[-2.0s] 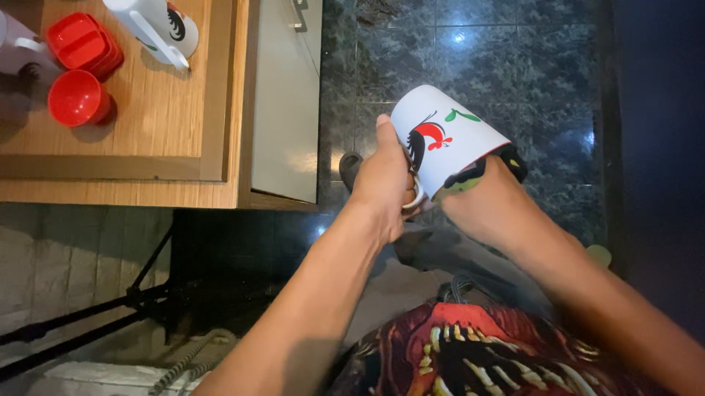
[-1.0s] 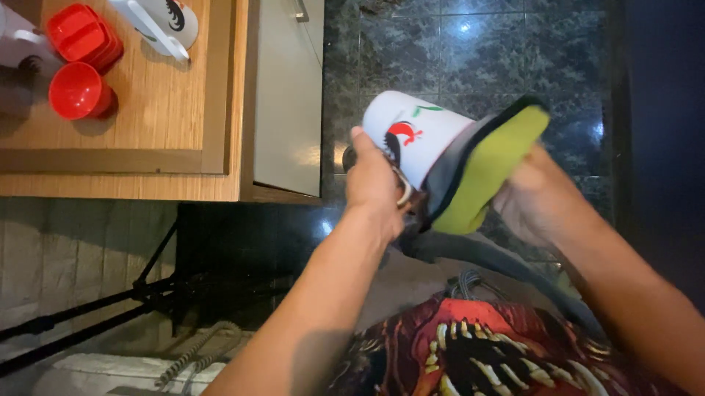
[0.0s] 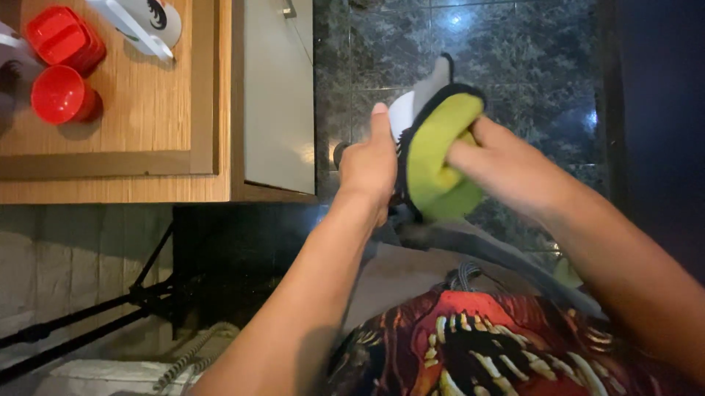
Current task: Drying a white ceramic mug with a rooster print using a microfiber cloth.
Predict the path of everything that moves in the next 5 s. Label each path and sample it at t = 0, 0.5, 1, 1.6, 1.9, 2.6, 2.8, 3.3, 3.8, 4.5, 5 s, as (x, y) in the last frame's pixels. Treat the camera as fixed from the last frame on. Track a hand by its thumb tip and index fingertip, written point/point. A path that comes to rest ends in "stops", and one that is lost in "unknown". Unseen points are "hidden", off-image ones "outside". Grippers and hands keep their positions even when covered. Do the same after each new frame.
white rooster-print mug: (403, 119) (399, 159) (416, 163) (385, 167) (434, 186) (377, 124) (408, 194) (398, 195) (417, 200) (372, 124) (380, 160)
green and gray microfiber cloth: (441, 148) (439, 164) (455, 149) (426, 162) (466, 156) (427, 156) (441, 160) (436, 156) (453, 161) (422, 142) (415, 135)
left hand: (385, 106)/(408, 158) (372, 124)/(393, 171) (397, 111)/(401, 162) (373, 107)/(383, 161) (417, 118)/(413, 166) (364, 102)/(381, 146) (381, 125)/(396, 172) (386, 100)/(381, 152) (398, 122)/(396, 163) (356, 82)/(391, 121) (345, 93)/(378, 125)
right hand: (444, 147)/(430, 133) (432, 126)/(400, 146) (451, 106)/(411, 128) (430, 140)/(409, 127) (473, 103)/(426, 122) (429, 140)/(403, 155) (430, 133)/(414, 154) (419, 128)/(408, 146) (441, 115)/(420, 134) (436, 100)/(398, 124) (428, 109)/(392, 133)

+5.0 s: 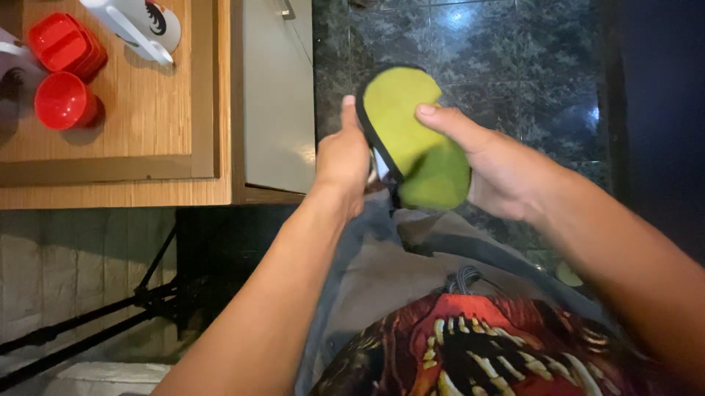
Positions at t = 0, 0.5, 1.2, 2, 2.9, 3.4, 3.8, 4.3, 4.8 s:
white rooster-print mug: (379, 163) (345, 98) (362, 105) (429, 91) (423, 153) (387, 137) (411, 137) (401, 140) (406, 155)
green and gray microfiber cloth: (413, 137) (401, 138) (418, 125) (490, 112) (468, 171) (448, 123) (469, 167) (457, 163) (448, 162)
left hand: (343, 97)/(377, 128) (328, 112)/(363, 121) (349, 115)/(417, 95) (367, 84)/(414, 119) (398, 98)/(387, 138) (357, 102)/(372, 149) (377, 97)/(387, 144) (365, 104)/(379, 145) (380, 117)/(375, 162)
right hand: (425, 111)/(390, 136) (408, 136)/(395, 136) (418, 141)/(411, 132) (422, 129)/(412, 117) (459, 112)/(419, 133) (457, 96)/(418, 115) (447, 107)/(413, 117) (431, 107)/(399, 123) (434, 94)/(400, 125)

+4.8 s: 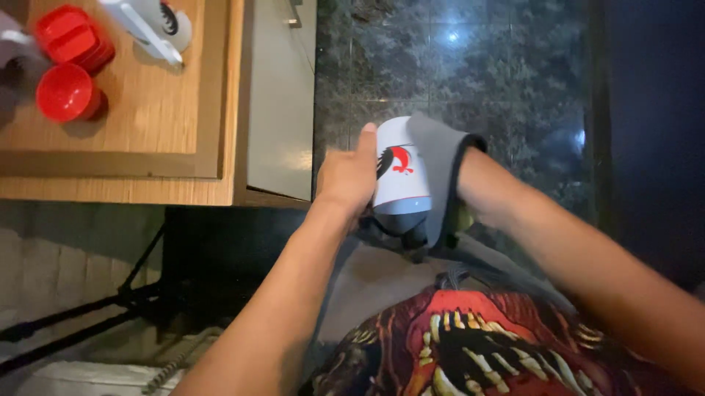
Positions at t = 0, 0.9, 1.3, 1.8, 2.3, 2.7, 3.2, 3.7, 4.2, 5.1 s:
white rooster-print mug: (400, 165) (350, 141) (320, 114) (300, 135) (295, 150) (288, 158) (292, 162) (289, 162) (300, 158) (320, 133)
green and gray microfiber cloth: (441, 174) (386, 108) (331, 61) (308, 81) (283, 94) (251, 115) (277, 125) (283, 107) (309, 117) (337, 105)
left hand: (377, 127)/(369, 170) (290, 116)/(329, 153) (244, 109)/(284, 123) (225, 131)/(291, 166) (221, 131)/(283, 171) (204, 151)/(260, 163) (219, 142)/(267, 179) (227, 135)/(280, 179) (240, 133)/(297, 169) (263, 120)/(319, 142)
right hand: (429, 108)/(396, 136) (316, 69)/(304, 103) (244, 34)/(243, 92) (246, 77)/(253, 116) (242, 101)/(253, 139) (172, 113)/(184, 127) (208, 116)/(213, 134) (228, 89)/(219, 114) (258, 99)/(253, 108) (294, 85)/(288, 114)

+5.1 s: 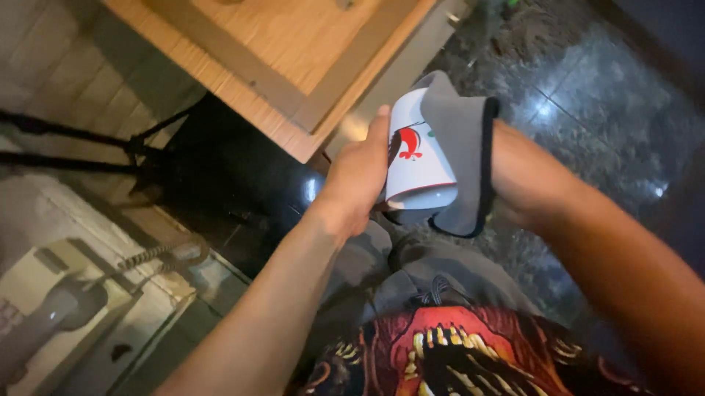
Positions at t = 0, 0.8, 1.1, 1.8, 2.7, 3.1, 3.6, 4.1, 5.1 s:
white rooster-print mug: (416, 152) (457, 170) (469, 217) (469, 178) (490, 144) (506, 166) (473, 134) (517, 137) (502, 141)
green and gray microfiber cloth: (463, 148) (512, 196) (516, 231) (524, 234) (531, 184) (472, 243) (568, 192) (643, 216) (542, 202)
left hand: (380, 111)/(406, 156) (455, 126)/(452, 174) (478, 162)/(441, 202) (451, 133)/(489, 170) (480, 97)/(515, 140) (514, 117)/(500, 169) (472, 80)/(501, 127) (518, 70)/(527, 113) (502, 98)/(546, 161)
right hand: (444, 110)/(409, 123) (509, 188)/(479, 175) (522, 191)/(486, 193) (544, 204)/(494, 184) (482, 209)/(489, 206) (479, 193)/(469, 167) (670, 175)/(587, 136) (626, 223)/(582, 197) (539, 174)/(513, 149)

